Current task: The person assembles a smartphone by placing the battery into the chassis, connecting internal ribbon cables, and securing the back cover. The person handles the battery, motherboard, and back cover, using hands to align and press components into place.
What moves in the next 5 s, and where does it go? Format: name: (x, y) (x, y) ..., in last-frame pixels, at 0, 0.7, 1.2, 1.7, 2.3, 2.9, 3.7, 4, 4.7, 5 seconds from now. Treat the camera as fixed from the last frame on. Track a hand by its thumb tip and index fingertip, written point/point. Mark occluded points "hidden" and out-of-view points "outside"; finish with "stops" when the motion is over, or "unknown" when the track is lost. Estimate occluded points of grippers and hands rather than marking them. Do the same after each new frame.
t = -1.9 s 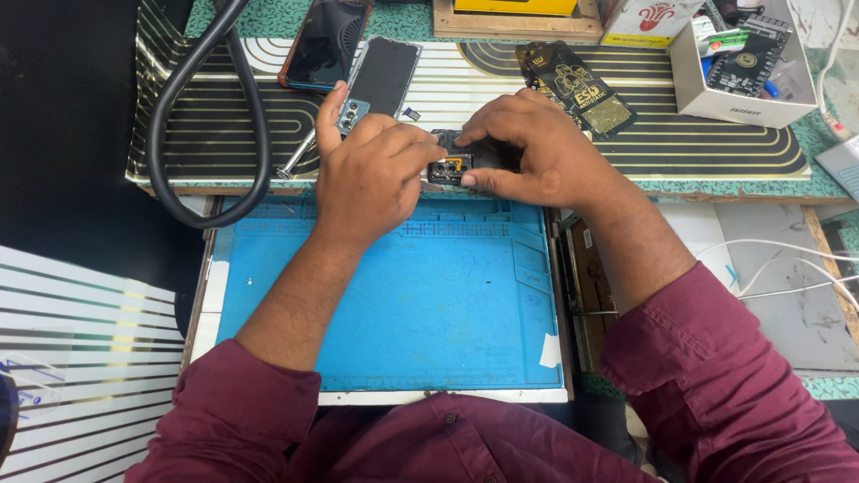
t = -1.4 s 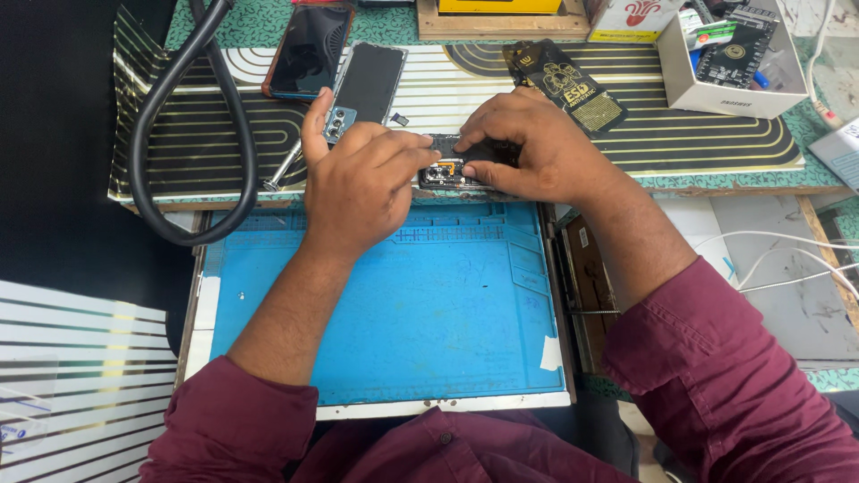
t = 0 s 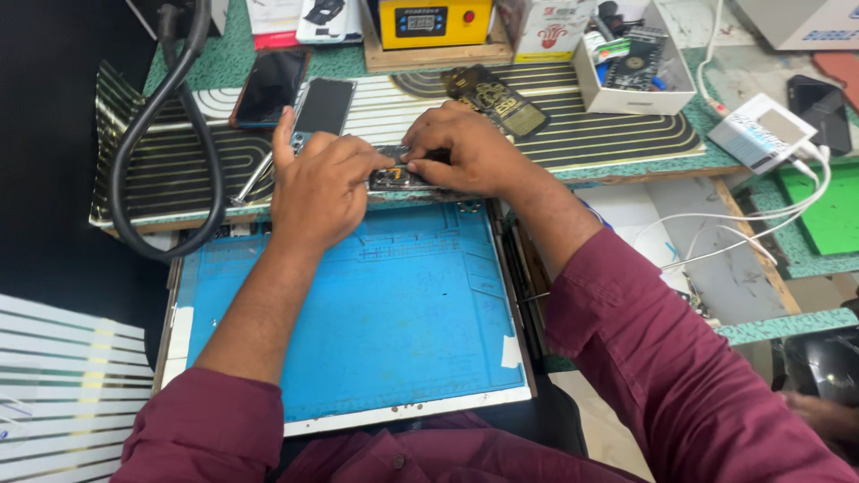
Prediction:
opened black smartphone: (424, 169) (429, 181) (425, 181) (424, 191) (417, 182) (413, 181) stops
thin silver phone frame: (319, 118) (319, 118) (319, 118) (319, 118) (319, 118) (319, 118) (319, 118) (319, 118) (317, 136) (320, 135)
left hand: (358, 172)/(386, 166) (385, 186)/(397, 174) (378, 173)/(387, 174) (376, 181)/(381, 182) (388, 216)/(375, 174) (387, 211)/(367, 171) (386, 210)/(366, 171) (309, 165)/(298, 129) (312, 169)/(300, 175) (315, 184)/(308, 187)
right hand: (415, 170)/(414, 163) (424, 181)/(421, 175) (437, 183)/(413, 172) (442, 186)/(410, 178) (419, 185)/(398, 170) (406, 210)/(391, 170) (399, 207)/(383, 172) (404, 209)/(387, 173) (478, 97)/(475, 50) (461, 104)/(457, 57)

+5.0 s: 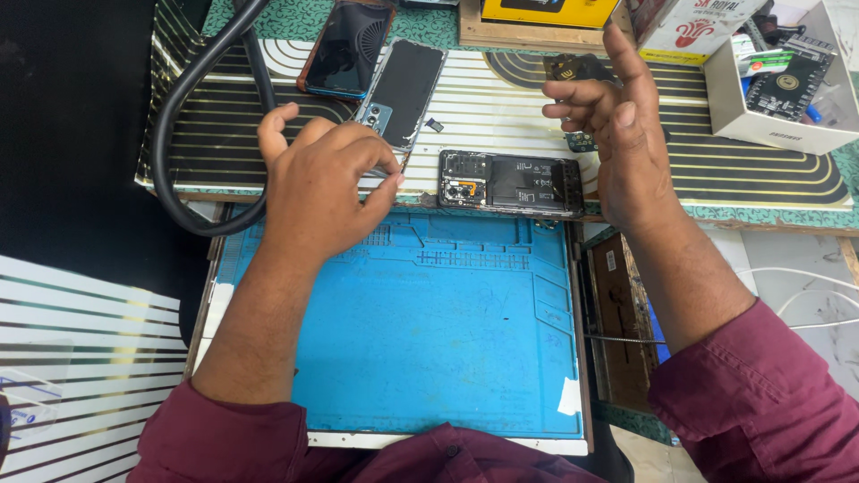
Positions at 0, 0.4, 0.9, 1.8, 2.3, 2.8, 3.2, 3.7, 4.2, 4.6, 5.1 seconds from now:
thin silver phone frame: (403, 106) (394, 96) (384, 100) (457, 88) (488, 129) (486, 128) (505, 144) (507, 170) stops
left hand: (398, 175)/(390, 179) (385, 139)/(377, 147) (347, 115)/(342, 115) (393, 155)/(388, 146) (392, 155)/(392, 149) (397, 135)/(379, 85) (433, 170)/(440, 143) (456, 201)/(461, 179) (458, 202)/(464, 185) (466, 192)/(468, 130) (463, 198)/(464, 126)
right hand: (632, 112)/(617, 39) (610, 120)/(600, 45) (595, 125)/(577, 57) (544, 155)/(570, 70) (570, 121)/(579, 106) (581, 119)/(583, 81) (580, 163)/(578, 101) (571, 216)/(570, 138) (570, 217)/(572, 147) stops

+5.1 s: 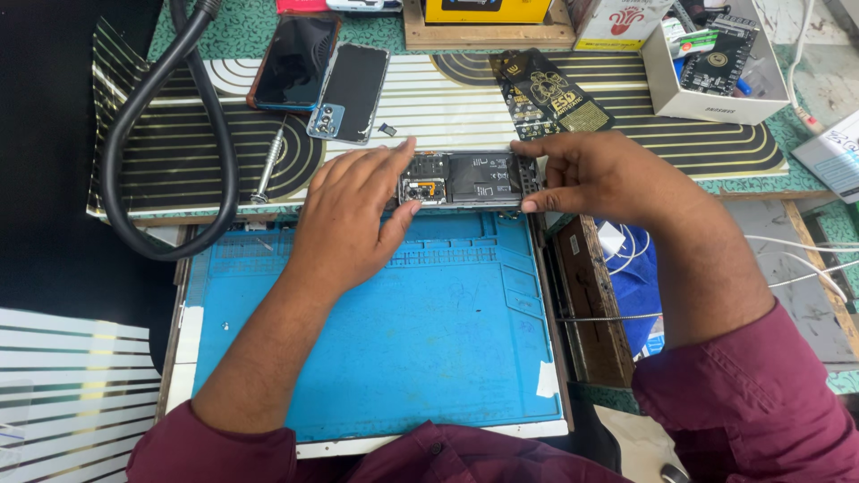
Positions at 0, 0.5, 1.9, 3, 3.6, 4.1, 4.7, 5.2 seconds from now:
opened black smartphone: (466, 178) (465, 182) (473, 186) (447, 191) (446, 197) (444, 204) stops
thin silver phone frame: (466, 178) (464, 182) (471, 185) (446, 186) (445, 182) (443, 188) (444, 185) (446, 194)
left hand: (416, 206)/(406, 136) (414, 214)/(417, 160) (455, 225)/(457, 152) (417, 202)/(411, 144) (399, 197)/(413, 159) (396, 196)/(417, 175) (405, 194)/(389, 168) (404, 203)/(395, 187)
right hand: (525, 210)/(514, 148) (522, 217)/(511, 150) (484, 221)/(470, 149) (474, 210)/(446, 171) (471, 215)/(455, 180) (470, 219)/(456, 188) stops

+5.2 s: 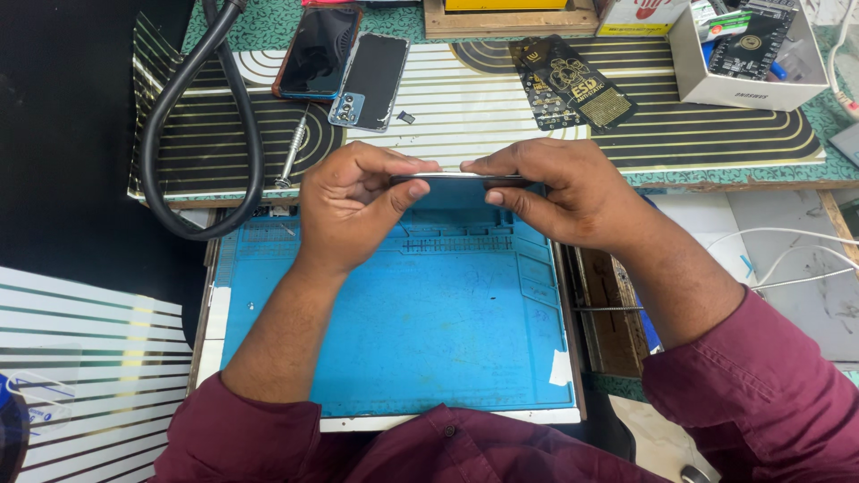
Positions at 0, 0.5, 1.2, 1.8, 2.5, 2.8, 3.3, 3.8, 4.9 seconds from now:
left hand: (420, 186)/(412, 170) (432, 190)/(433, 181) (450, 197)/(437, 187) (456, 195)/(451, 176) (463, 205)/(450, 189) (462, 201)/(448, 192) (465, 201)/(454, 197) (462, 198)/(444, 159) (464, 201)/(438, 187)
right hand: (489, 202)/(475, 170) (487, 203)/(469, 175) (481, 208)/(496, 185) (498, 170)/(490, 144) (479, 191)/(478, 170) (475, 191)/(474, 171) (480, 197)/(484, 178) (483, 198)/(479, 169) (491, 191)/(491, 169)

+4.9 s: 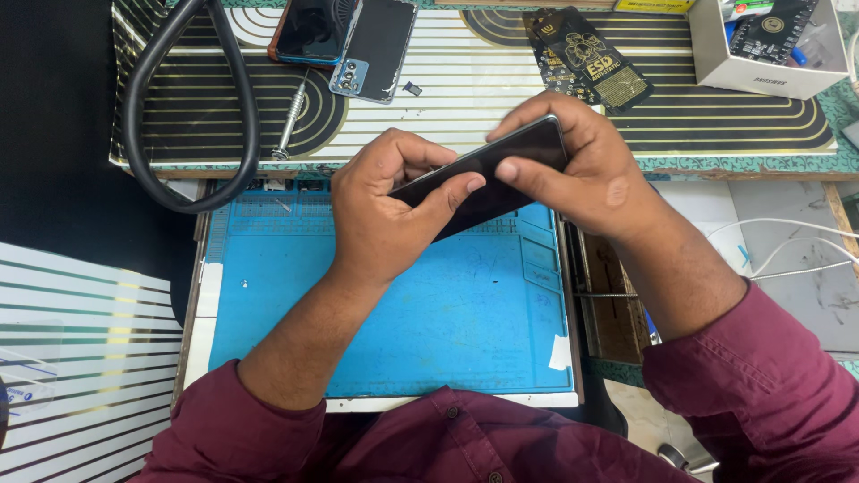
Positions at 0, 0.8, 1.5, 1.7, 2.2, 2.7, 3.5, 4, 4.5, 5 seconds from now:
opened black smartphone: (481, 178) (485, 192) (487, 183) (486, 183) (473, 146) (464, 193) (457, 173) (464, 198) stops
thin silver phone frame: (475, 154) (481, 170) (487, 179) (486, 179) (463, 129) (466, 160) (453, 125) (465, 178) (456, 191) (461, 194)
left hand: (477, 180)/(450, 163) (479, 191)/(462, 181) (485, 199)/(465, 175) (482, 199)/(462, 175) (446, 162)/(431, 143) (465, 185)/(454, 143) (422, 164)/(403, 134) (455, 188)/(440, 164) (469, 197)/(451, 183) (448, 198)/(443, 186)
right hand: (506, 170)/(506, 146) (495, 184)/(484, 167) (505, 193)/(497, 172) (505, 195)/(497, 174) (526, 138)/(531, 110) (492, 179)/(486, 161) (486, 181)/(497, 171) (475, 201)/(475, 181) (472, 208)/(472, 190) (468, 213)/(477, 190)

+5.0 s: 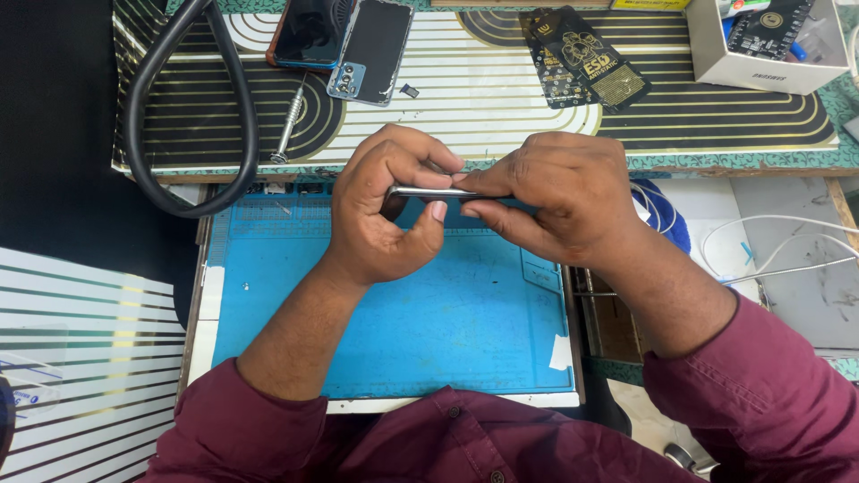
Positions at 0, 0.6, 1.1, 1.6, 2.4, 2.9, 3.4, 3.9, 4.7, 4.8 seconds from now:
opened black smartphone: (463, 204) (484, 172) (484, 188) (486, 171) (482, 195) (476, 193) (479, 196) (475, 179) (461, 205) (460, 206)
thin silver phone frame: (458, 193) (484, 155) (484, 176) (482, 154) (482, 180) (473, 173) (479, 180) (474, 167) (463, 176) (462, 171)
left hand: (445, 197)/(439, 186) (439, 180)/(433, 165) (477, 198)/(465, 190) (468, 176)/(455, 165) (478, 194)/(458, 191) (478, 185)/(466, 173) (480, 192)/(464, 188) (469, 188)/(449, 185) (465, 190)/(464, 167) (460, 190)/(460, 164)
right hand: (465, 213)/(474, 189) (518, 164)/(529, 143) (496, 189)/(503, 176) (512, 157)/(503, 135) (480, 187)/(486, 174) (485, 181)/(485, 159) (487, 181)/(490, 168) (503, 178)/(501, 134) (470, 199)/(468, 167) (466, 198)/(464, 162)

